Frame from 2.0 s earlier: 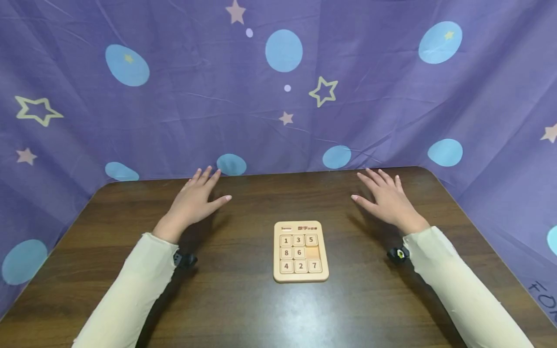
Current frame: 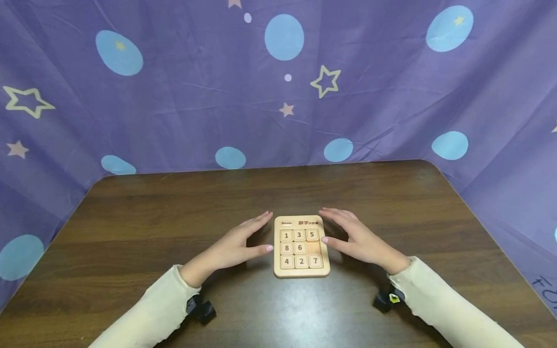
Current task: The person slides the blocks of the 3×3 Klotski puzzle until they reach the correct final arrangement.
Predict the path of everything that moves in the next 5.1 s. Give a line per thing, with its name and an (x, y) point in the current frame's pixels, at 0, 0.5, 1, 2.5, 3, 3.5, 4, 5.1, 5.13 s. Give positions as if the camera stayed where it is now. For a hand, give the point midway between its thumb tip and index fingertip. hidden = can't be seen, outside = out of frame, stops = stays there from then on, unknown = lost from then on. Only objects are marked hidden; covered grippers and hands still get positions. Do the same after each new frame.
left hand: (265, 231) (272, 234) (275, 238) (276, 247) stops
right hand: (315, 225) (311, 236) (306, 243) (293, 249) (290, 247) stops

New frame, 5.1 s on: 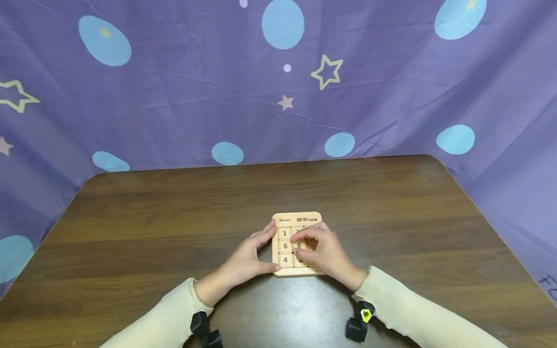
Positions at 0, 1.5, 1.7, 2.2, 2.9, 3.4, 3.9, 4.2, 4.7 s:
wooden tile number 6: (299, 246) (314, 245) stops
wooden tile number 2: (299, 261) (299, 261) (299, 261) (299, 261) (301, 259) (301, 252) (300, 248) stops
right hand: (287, 247) (301, 246) (301, 246) (300, 252) (297, 258) (295, 252) (295, 247) (295, 245) (303, 247)

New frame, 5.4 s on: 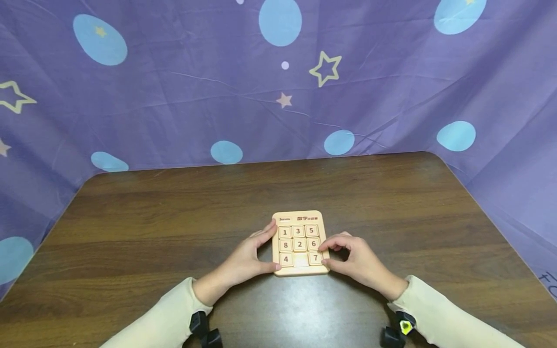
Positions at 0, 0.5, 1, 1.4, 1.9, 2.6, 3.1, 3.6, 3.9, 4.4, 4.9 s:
wooden tile number 7: (315, 258) (315, 258) (315, 258) (315, 258) (313, 258) (305, 258) (302, 258) stops
right hand: (314, 256) (316, 257) (317, 257) (317, 258) (314, 257) (306, 257) (302, 257) (303, 257) (308, 251) (313, 242) (313, 243)

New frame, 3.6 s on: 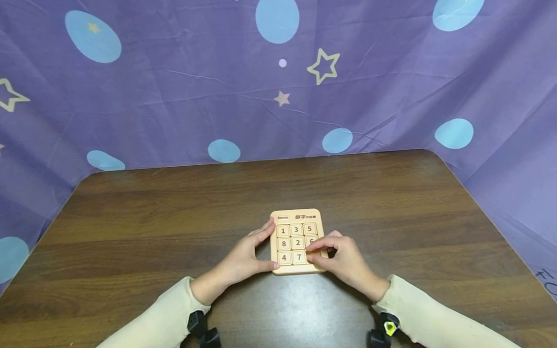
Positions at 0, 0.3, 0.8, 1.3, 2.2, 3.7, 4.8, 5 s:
wooden tile number 6: (312, 242) (312, 242) (312, 242) (312, 242) (312, 246) (313, 255) stops
right hand: (301, 255) (306, 249) (311, 241) (311, 241) (309, 246) (311, 254) (309, 237) (309, 230)

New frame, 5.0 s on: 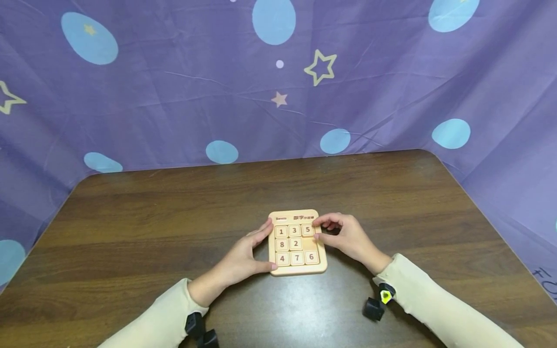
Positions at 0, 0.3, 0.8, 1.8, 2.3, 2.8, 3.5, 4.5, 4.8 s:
wooden tile number 5: (307, 229) (307, 229) (307, 229) (309, 240) (308, 243) stops
right hand: (307, 231) (306, 230) (305, 231) (306, 240) (306, 243) (301, 235) (290, 231) (287, 231) (284, 231)

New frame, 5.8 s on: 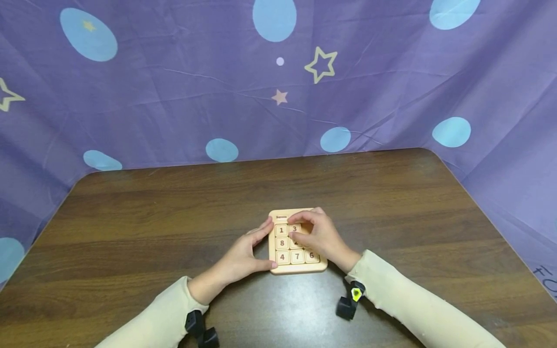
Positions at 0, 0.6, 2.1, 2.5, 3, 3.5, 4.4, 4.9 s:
wooden tile number 3: (295, 229) (295, 229) (302, 229) (307, 229) stops
right hand: (283, 230) (283, 229) (291, 230) (296, 229) (297, 229) (297, 236) (293, 242) (293, 240)

